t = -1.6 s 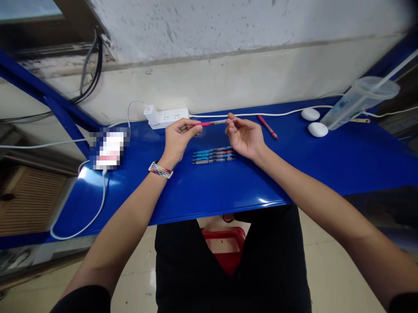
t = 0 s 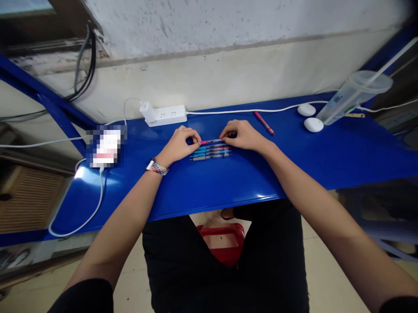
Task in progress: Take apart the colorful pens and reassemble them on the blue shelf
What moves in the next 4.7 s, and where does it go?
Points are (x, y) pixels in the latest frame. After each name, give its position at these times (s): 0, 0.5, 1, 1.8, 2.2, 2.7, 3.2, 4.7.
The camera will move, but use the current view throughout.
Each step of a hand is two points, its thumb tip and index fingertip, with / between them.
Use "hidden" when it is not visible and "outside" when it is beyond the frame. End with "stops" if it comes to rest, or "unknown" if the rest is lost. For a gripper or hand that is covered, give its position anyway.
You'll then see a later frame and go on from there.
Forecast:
gray-grip pen: (210, 156) (210, 156) (210, 156) (210, 156) (207, 162) (208, 154) (211, 131) (207, 121)
left hand: (199, 144)/(201, 144) (202, 137)/(203, 140) (200, 128)/(206, 135) (194, 128)/(200, 133) (194, 128)/(200, 133) (198, 128)/(202, 136) (205, 127)/(207, 132) (196, 119)/(194, 127)
right hand: (226, 139)/(220, 140) (224, 140)/(218, 138) (216, 132)/(211, 132) (206, 149)/(211, 155) (208, 161)/(209, 160) (211, 155)/(214, 157) (214, 132)/(216, 132) (220, 118)/(221, 117)

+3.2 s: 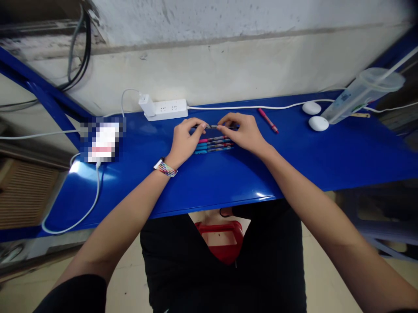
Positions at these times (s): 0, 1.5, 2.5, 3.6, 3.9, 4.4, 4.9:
gray-grip pen: (214, 127) (209, 116) (207, 117) (211, 110) (211, 109) (211, 110) (211, 116)
left hand: (207, 122)/(209, 128) (198, 114)/(196, 123) (192, 110)/(189, 115) (185, 115)/(184, 110) (185, 117)/(184, 111) (186, 117)/(185, 111) (194, 119)/(194, 115)
right hand: (217, 128)/(218, 128) (223, 113)/(224, 113) (223, 115)/(222, 113) (242, 108)/(240, 106) (242, 112)/(239, 105) (242, 112)/(239, 105) (232, 116)/(230, 111)

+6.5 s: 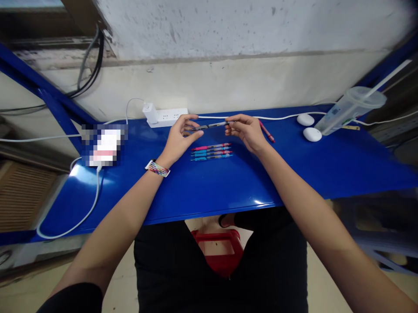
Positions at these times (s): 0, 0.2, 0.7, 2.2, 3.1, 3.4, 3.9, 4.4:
left hand: (204, 131)/(198, 119) (203, 130)/(200, 119) (202, 131)/(201, 129) (204, 129)/(205, 124) stops
right hand: (228, 123)/(227, 121) (227, 124)/(227, 122) (228, 126)/(226, 125) (230, 117)/(221, 116) (229, 116)/(223, 115) (235, 115)/(229, 115) (231, 116)/(228, 114) (233, 119)/(222, 113)

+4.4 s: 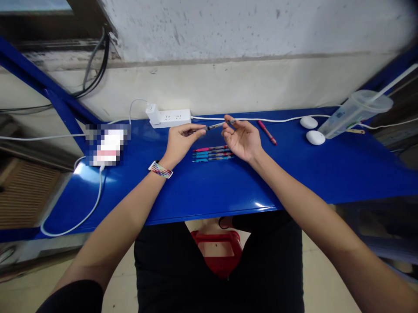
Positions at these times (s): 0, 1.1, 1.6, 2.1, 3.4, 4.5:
gray-grip pen: (214, 126) (214, 127) (214, 127) (215, 127) (214, 128) (213, 139)
left hand: (206, 132)/(206, 127) (207, 132)/(206, 127) (207, 132)/(207, 127) (208, 133)/(208, 128) (207, 132)/(207, 128) (206, 141)/(207, 142)
right hand: (235, 122)/(224, 116) (236, 125)/(228, 120) (236, 125)/(228, 120) (239, 122)/(229, 118) (235, 121)/(222, 118) (225, 135)/(224, 138)

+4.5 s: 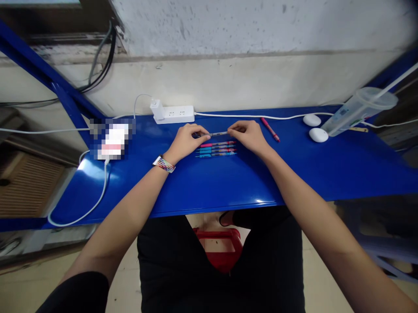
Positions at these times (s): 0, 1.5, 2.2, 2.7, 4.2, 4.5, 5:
left hand: (210, 137)/(211, 138) (206, 125)/(210, 131) (203, 125)/(208, 134) (205, 127)/(210, 136) (182, 128)/(178, 136) stops
right hand: (228, 131)/(228, 134) (228, 129)/(224, 126) (223, 134)/(218, 137) (221, 139)/(216, 144) (250, 127)/(245, 125) stops

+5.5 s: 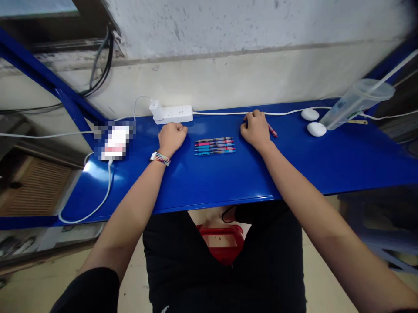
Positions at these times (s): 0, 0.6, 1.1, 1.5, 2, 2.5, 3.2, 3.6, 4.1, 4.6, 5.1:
pink-grip pen: (214, 143) (214, 143) (214, 143) (214, 143) (214, 143) (214, 143) (218, 142) (217, 143) (215, 152) stops
blue-grip pen: (214, 146) (214, 146) (214, 146) (214, 146) (214, 146) (214, 146) (218, 146) (217, 146) (215, 156) stops
teal-grip pen: (214, 150) (214, 150) (214, 150) (214, 150) (214, 150) (214, 150) (218, 149) (217, 150) (215, 159) stops
light blue-grip pen: (215, 153) (215, 153) (215, 153) (215, 153) (215, 153) (215, 153) (219, 153) (217, 153) (215, 164) stops
left hand: (183, 130)/(179, 137) (185, 132)/(182, 139) (186, 132)/(185, 140) (190, 133)/(187, 139) (192, 133)/(190, 137) (200, 138)/(198, 135) (213, 134)/(212, 129) (209, 128)/(211, 135) (206, 141)/(211, 148) (208, 152)/(213, 150) (206, 145)/(211, 146)
right hand: (247, 125)/(242, 121) (246, 126)/(242, 123) (246, 125)/(243, 123) (245, 125)/(242, 123) (244, 128)/(240, 120) (234, 131)/(235, 121) (228, 133)/(226, 122) (227, 134)/(222, 125) (225, 149)/(218, 141) (220, 169)/(212, 172) (219, 169)/(218, 169)

